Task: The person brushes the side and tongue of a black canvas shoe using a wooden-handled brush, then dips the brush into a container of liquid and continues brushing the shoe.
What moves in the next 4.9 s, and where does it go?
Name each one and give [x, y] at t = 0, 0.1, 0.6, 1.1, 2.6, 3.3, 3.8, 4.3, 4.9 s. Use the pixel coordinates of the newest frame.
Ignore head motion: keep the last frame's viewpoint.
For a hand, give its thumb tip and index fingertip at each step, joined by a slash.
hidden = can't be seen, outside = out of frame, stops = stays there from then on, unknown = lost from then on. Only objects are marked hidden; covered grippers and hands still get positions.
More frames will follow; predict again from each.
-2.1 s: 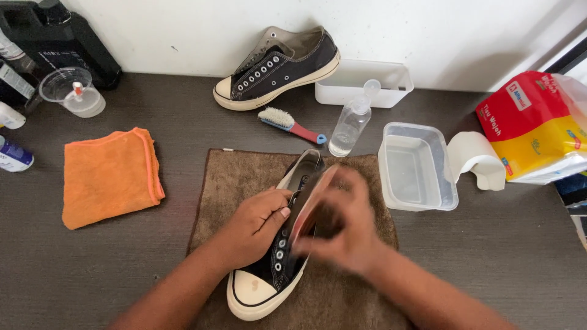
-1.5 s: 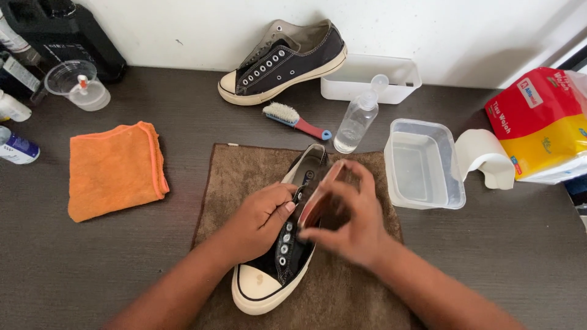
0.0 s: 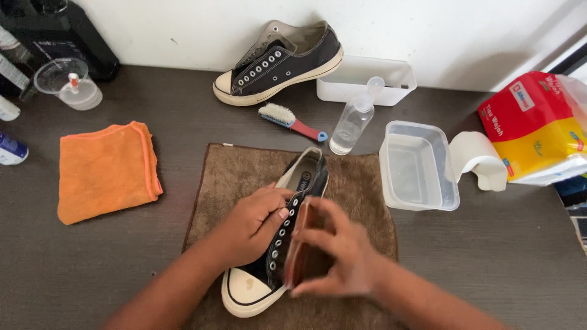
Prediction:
wooden shoe brush: [297, 242] [319, 194] [306, 236] [332, 187] [298, 235] [306, 216] [302, 220] [315, 196] [302, 219]
right hand: [294, 298]/[294, 233] [308, 231]/[323, 178] [298, 288]/[296, 220] [316, 222]/[337, 171] [285, 282]/[296, 224] [296, 258]/[299, 205] [288, 262]/[291, 211] [296, 234]/[311, 183] [289, 262]/[295, 214]

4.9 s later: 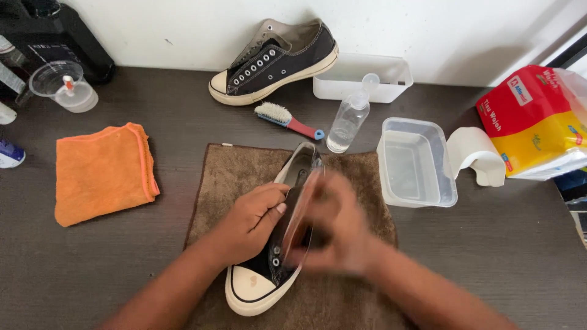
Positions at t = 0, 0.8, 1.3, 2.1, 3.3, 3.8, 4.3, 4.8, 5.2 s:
wooden shoe brush: [299, 218] [316, 197] [303, 224] [328, 184] [320, 192] [306, 222] [325, 184] [292, 244] [290, 260]
left hand: [282, 201]/[283, 219] [283, 203]/[279, 219] [281, 206]/[281, 218] [283, 195]/[282, 215] [283, 200]/[282, 213] [283, 204]/[286, 214] [284, 205]/[286, 211] [282, 201]/[291, 205] [281, 201]/[285, 208]
right hand: [286, 261]/[291, 213] [300, 232]/[316, 186] [294, 265]/[292, 220] [312, 213]/[335, 174] [304, 226]/[322, 176] [298, 263]/[294, 211] [311, 214]/[328, 165] [286, 297]/[289, 234] [293, 317]/[282, 245]

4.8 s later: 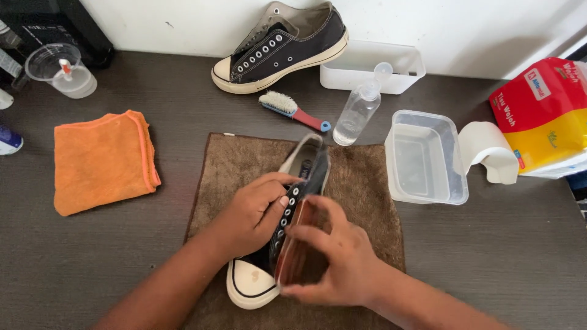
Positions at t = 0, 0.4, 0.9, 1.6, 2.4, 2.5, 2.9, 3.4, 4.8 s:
wooden shoe brush: [293, 242] [291, 258] [313, 205] [314, 198] [292, 227] [316, 182] [313, 194] [304, 211] [319, 186]
right hand: [286, 296]/[290, 231] [292, 316]/[283, 243] [298, 247]/[312, 184] [299, 236]/[307, 183] [282, 275]/[288, 218] [300, 225]/[321, 172] [295, 235]/[304, 186] [291, 243]/[295, 210] [309, 202]/[306, 203]

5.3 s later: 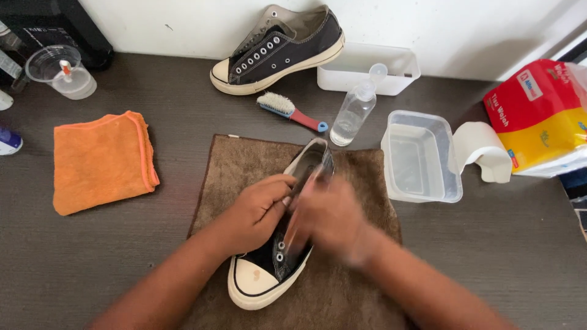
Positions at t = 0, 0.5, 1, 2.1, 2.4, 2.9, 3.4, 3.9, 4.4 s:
wooden shoe brush: [303, 209] [310, 191] [311, 186] [308, 197] [305, 209] [313, 209] [308, 218] [325, 182] [304, 228]
right hand: [322, 180]/[319, 181] [307, 202]/[303, 196] [320, 186]/[310, 197] [320, 202]/[301, 199] [314, 212]/[294, 211] [304, 254]/[307, 203] [297, 258]/[306, 201] [316, 209]/[335, 165] [296, 276]/[304, 220]

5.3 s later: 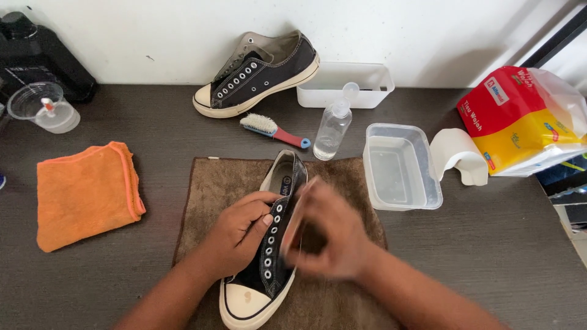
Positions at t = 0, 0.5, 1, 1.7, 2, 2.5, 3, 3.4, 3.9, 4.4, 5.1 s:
wooden shoe brush: [298, 220] [308, 197] [298, 229] [298, 231] [294, 238] [310, 200] [286, 251] [290, 231] [287, 218] [292, 209] [328, 245]
right hand: [287, 253]/[294, 207] [300, 219]/[310, 177] [293, 271]/[296, 219] [295, 276]/[294, 222] [291, 284]/[289, 234] [301, 227]/[315, 183] [279, 298]/[281, 239] [280, 264]/[286, 221] [275, 262]/[280, 208] [284, 236]/[299, 185] [324, 287]/[329, 237]

